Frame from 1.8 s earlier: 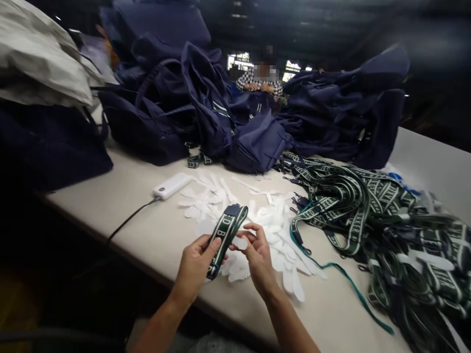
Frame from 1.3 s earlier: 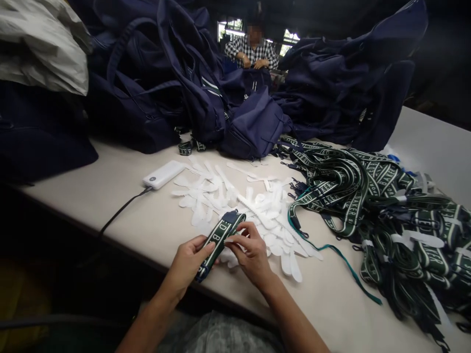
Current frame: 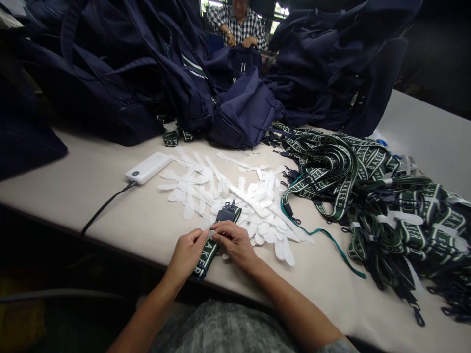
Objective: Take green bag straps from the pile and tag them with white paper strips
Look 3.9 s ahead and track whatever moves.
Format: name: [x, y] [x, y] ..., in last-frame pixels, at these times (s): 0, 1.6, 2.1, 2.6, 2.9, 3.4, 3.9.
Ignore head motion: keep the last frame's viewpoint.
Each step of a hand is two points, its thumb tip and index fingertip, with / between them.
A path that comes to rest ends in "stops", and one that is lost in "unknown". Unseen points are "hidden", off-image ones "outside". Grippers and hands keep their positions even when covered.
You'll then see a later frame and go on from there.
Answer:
green lettered bag strap: [215, 238] hidden hidden [218, 228] [217, 233] stops

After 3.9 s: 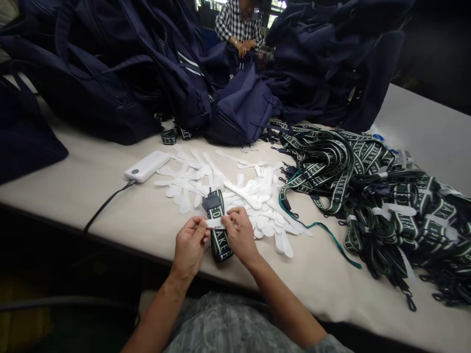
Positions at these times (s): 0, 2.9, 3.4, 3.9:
green lettered bag strap: [218, 227] [444, 197] [438, 200] [432, 204]
white paper strip: [214, 224] [437, 187] [434, 192] [430, 197]
right hand: [225, 216]/[226, 227] [432, 184]/[440, 191] unknown

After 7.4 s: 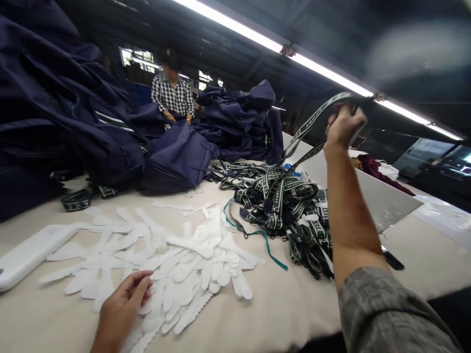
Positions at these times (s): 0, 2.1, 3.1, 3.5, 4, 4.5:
green lettered bag strap: hidden [137, 293] outside outside outside hidden
left hand: [152, 277]/[150, 275] outside outside outside unknown

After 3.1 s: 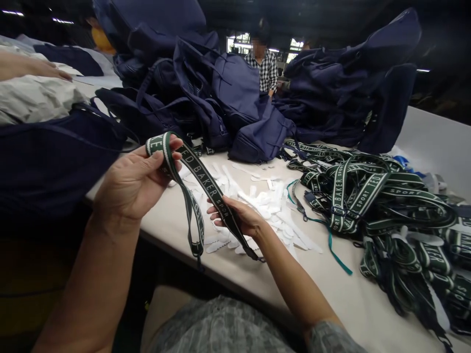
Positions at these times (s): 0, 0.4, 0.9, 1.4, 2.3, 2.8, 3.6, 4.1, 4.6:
green lettered bag strap: [177, 157] [181, 152] [156, 131] [142, 171] [130, 169] [134, 151] [140, 144] [158, 179] [194, 207]
left hand: [167, 152]/[173, 141] [174, 161]/[176, 140] [112, 127]/[129, 110] [97, 87]/[86, 88] [76, 100]/[25, 70] [65, 60]/[33, 35] [70, 57]/[32, 19] [90, 160]/[88, 148] [170, 220]/[174, 203]
right hand: [222, 198]/[211, 204] [211, 217]/[206, 200] [189, 216]/[183, 205] [169, 233]/[161, 226] [180, 223]/[178, 203] [179, 213]/[172, 201] [159, 234]/[181, 193] [234, 176]/[225, 159] [239, 179]/[231, 167]

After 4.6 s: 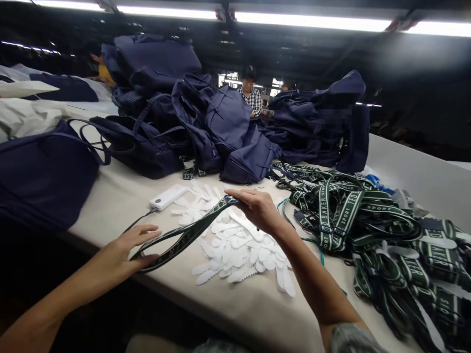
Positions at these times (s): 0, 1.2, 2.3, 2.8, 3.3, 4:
green lettered bag strap: [188, 233] [190, 245] [217, 217] [228, 221] [229, 258] [223, 255]
left hand: [162, 249]/[166, 229] [194, 209]/[198, 210] unknown
right hand: [232, 203]/[224, 192] [204, 226]/[195, 228] [213, 230]/[206, 217] [229, 207]/[227, 200] [244, 223]/[243, 215] [232, 221]/[232, 219]

